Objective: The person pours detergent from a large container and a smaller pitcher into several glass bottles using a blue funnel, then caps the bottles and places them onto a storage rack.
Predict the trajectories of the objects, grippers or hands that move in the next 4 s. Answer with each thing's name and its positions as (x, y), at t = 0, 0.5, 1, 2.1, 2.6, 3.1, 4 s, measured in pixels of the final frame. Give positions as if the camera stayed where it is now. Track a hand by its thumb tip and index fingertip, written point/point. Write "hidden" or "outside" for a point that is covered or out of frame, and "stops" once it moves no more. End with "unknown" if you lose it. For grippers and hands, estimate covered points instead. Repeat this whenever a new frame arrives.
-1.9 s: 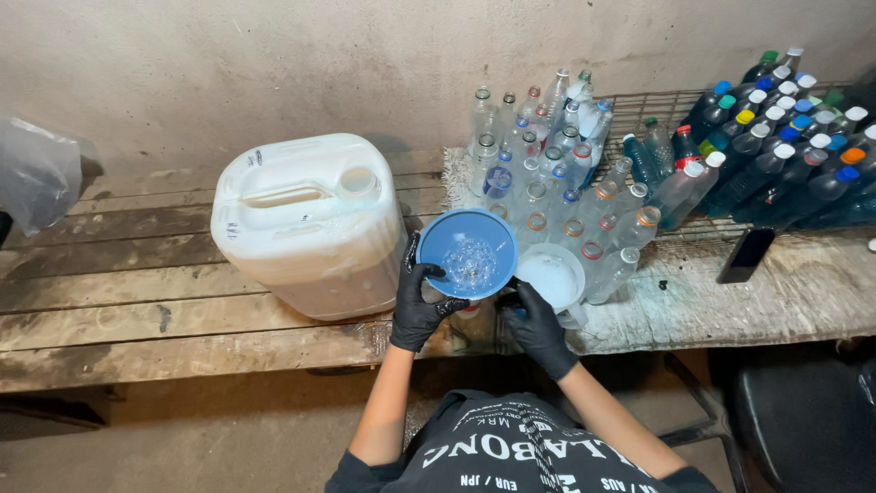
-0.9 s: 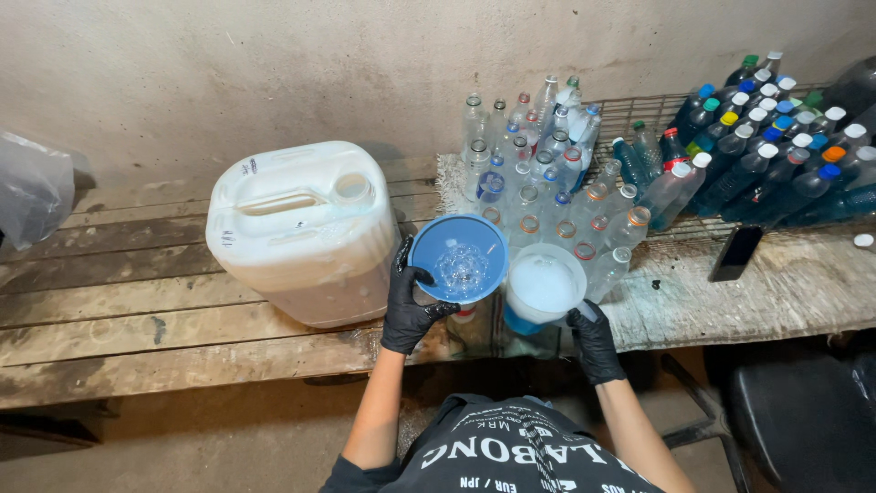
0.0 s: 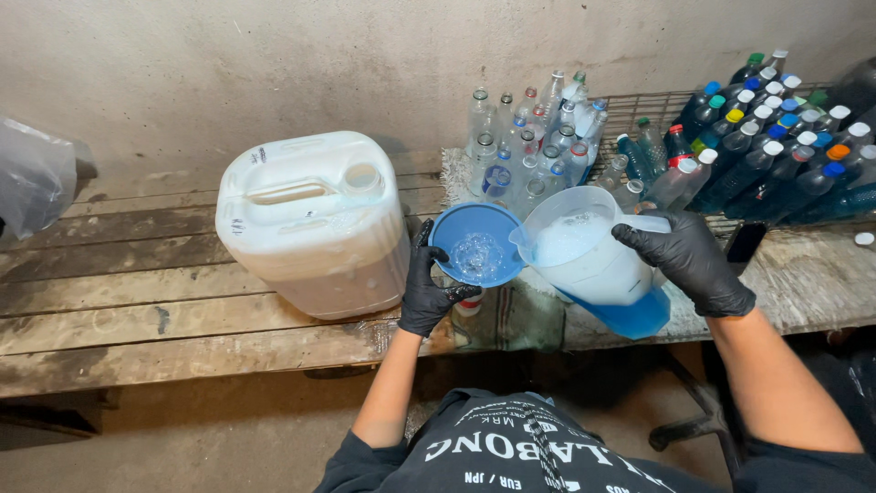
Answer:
translucent plastic pitcher: (594, 263) (604, 271) (601, 264) (621, 257) (618, 251) stops
right hand: (617, 231)/(640, 245) (603, 239)/(605, 234) (596, 234)/(598, 220) (606, 219)/(619, 229) (602, 210)/(623, 227) (600, 209)/(611, 221) (597, 211)/(602, 217)

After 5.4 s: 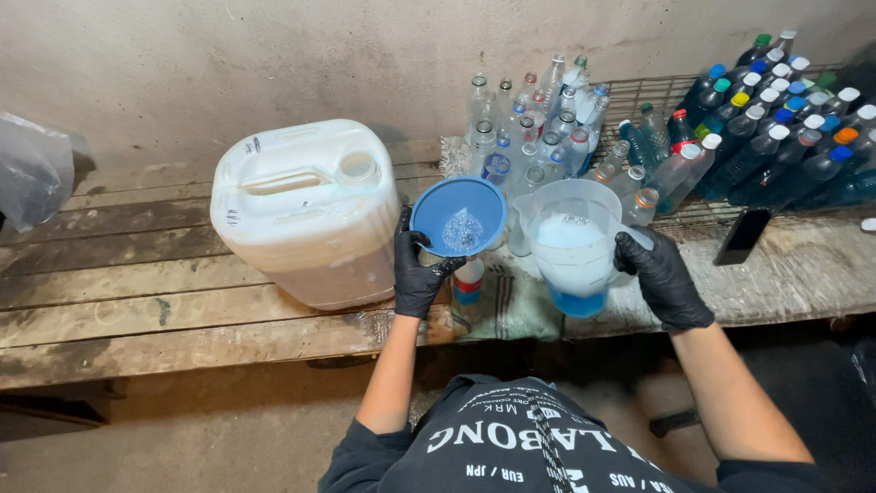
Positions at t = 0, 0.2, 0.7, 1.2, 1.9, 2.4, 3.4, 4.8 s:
blue plastic funnel: (458, 218) (459, 218) (454, 224) (461, 233) (483, 232) (538, 222) (536, 258) (536, 258)
translucent plastic pitcher: (575, 248) (560, 264) (522, 263) (525, 272) (527, 295) stops
glass bottle with red label: (468, 283) (468, 283) (468, 283) (468, 283) (468, 283) (472, 279) (450, 240) (626, 89)
left hand: (465, 256)/(426, 240) (465, 258)/(425, 241) (461, 263)/(422, 250) (468, 274)/(428, 256) (476, 281)/(424, 221) (484, 286)/(473, 258) (469, 247)/(438, 217) (594, 127)/(596, 93)
right hand: (617, 230)/(621, 254) (603, 250)/(603, 270) (547, 287)/(540, 264) (553, 294)/(563, 278) (500, 266)/(504, 246) (545, 263)/(559, 244) (570, 290)/(588, 251) (630, 72)/(640, 60)

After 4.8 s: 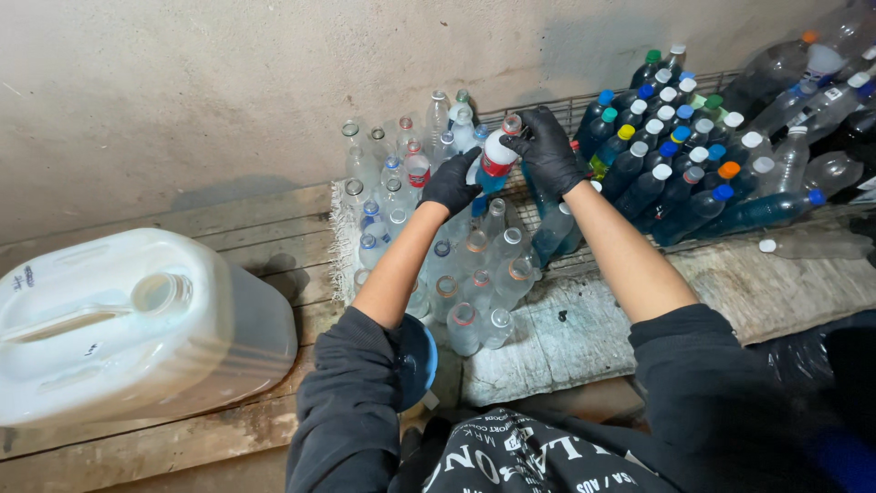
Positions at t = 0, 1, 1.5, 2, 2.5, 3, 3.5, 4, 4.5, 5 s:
blue plastic funnel: (416, 362) (416, 362) (416, 362) (416, 362) (416, 362) (416, 362) (423, 332) (435, 291) (387, 302) (357, 327)
glass bottle with red label: (497, 156) (483, 192) (488, 194) (491, 194) (490, 211) stops
clear glass bottle: hidden hidden hidden (506, 214) (511, 168) (396, 210) (306, 326) (365, 355) (380, 353) (377, 370)
left hand: (482, 184)/(480, 146) (476, 201)/(482, 176) (483, 199)/(485, 176) (484, 191)/(487, 168) (510, 186)/(500, 135) (430, 230)/(399, 173) (330, 322)/(298, 294) (387, 357)/(366, 330) (398, 360)/(383, 328) (397, 368)/(384, 346)
right hand: (498, 138)/(508, 123) (480, 191)/(483, 171) (490, 179)/(492, 161) (494, 206)/(496, 185) (522, 133)/(528, 112) (420, 236)/(415, 183) (433, 410)/(430, 348) (435, 359)/(448, 336) (391, 376)/(400, 340) (368, 400)/(370, 351)

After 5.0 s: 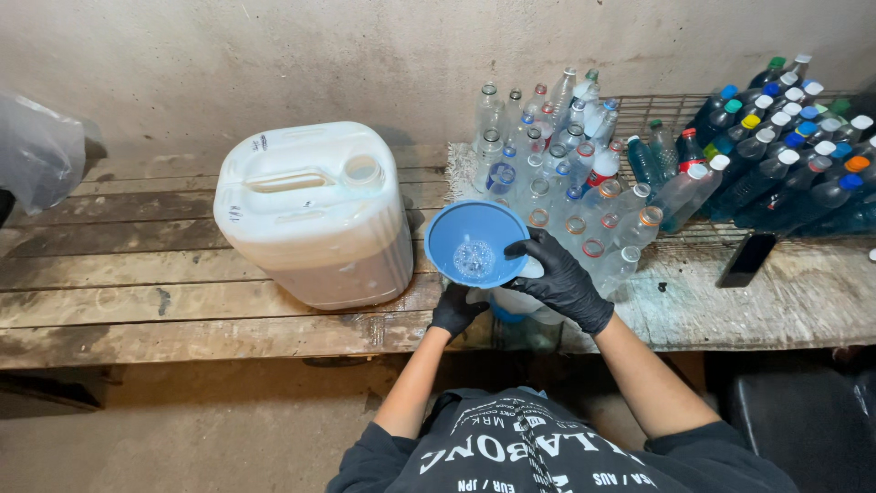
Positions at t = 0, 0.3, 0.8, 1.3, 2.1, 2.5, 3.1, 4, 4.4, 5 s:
blue plastic funnel: (476, 244) (495, 235) (492, 232) (477, 241) (455, 246) (438, 240) (467, 243) (478, 245) stops
translucent plastic pitcher: (513, 304) (513, 304) (513, 304) (513, 304) (521, 280) (533, 285) (583, 259) (618, 252) stops
clear glass bottle: (475, 297) (475, 289) (475, 290) (461, 311) stops
left hand: (493, 298)/(478, 282) (490, 298)/(478, 270) (491, 299)/(479, 272) (468, 279)/(425, 223) (455, 288)/(423, 267) (439, 282)/(407, 267) (464, 287)/(436, 269) (475, 291)/(446, 270) stops
right hand: (506, 283)/(507, 247) (521, 277)/(523, 243) (517, 270)/(520, 237) (502, 279)/(507, 229) (531, 298)/(543, 291) (561, 291)/(565, 296) (625, 235)/(639, 246) (588, 220)/(614, 221) (588, 216)/(629, 220) (591, 214)/(614, 216)

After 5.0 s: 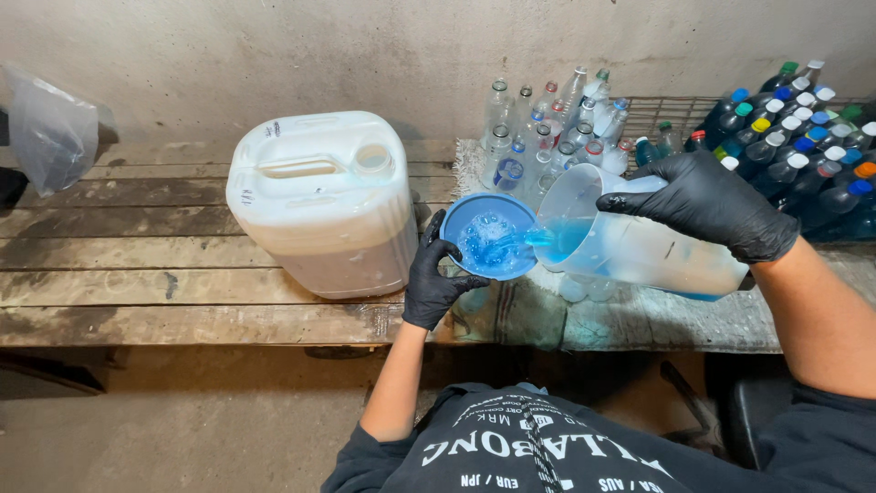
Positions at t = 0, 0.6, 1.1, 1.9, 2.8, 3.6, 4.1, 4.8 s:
translucent plastic pitcher: (635, 238) (634, 241) (637, 242) (629, 241) (632, 245) (592, 251) (542, 266) (547, 297)
left hand: (487, 279)/(458, 259) (482, 275)/(455, 259) (481, 275)/(454, 258) (478, 269)/(452, 255) stops
right hand: (606, 205)/(628, 208) (607, 204)/(645, 212) (608, 208)/(623, 203) (606, 204)/(632, 213) (594, 198)/(609, 198) (642, 221)/(645, 258) (561, 287)/(561, 265) (573, 289)/(581, 279)

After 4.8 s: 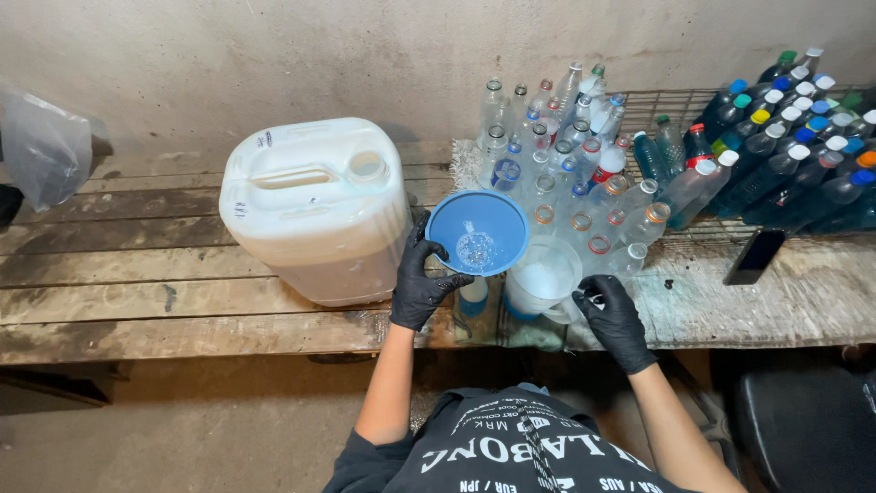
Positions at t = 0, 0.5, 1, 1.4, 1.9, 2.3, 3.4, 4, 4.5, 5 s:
blue plastic funnel: (478, 233) (487, 234) (550, 222) (548, 264) (544, 273) stops
clear glass bottle: (472, 296) (472, 296) (475, 287) (475, 285) (514, 215) (621, 135) (608, 167) (597, 186) (596, 182) (598, 176)
left hand: (475, 274)/(446, 254) (475, 276)/(439, 215) (487, 277)/(477, 254) (488, 273)/(478, 252) (520, 201)/(505, 165) (625, 117)/(611, 74) (619, 150)/(616, 130) (604, 188)/(610, 170) (599, 183)/(608, 163) (594, 177)/(605, 154)
right hand: (572, 290)/(580, 281) (513, 271)/(513, 245) (566, 266)/(574, 254) (558, 303)/(561, 287) (598, 301)/(609, 274) (639, 274)/(648, 255) (652, 211)/(665, 185) (645, 218)/(655, 195) (644, 215)/(651, 194) (618, 195)/(625, 176)

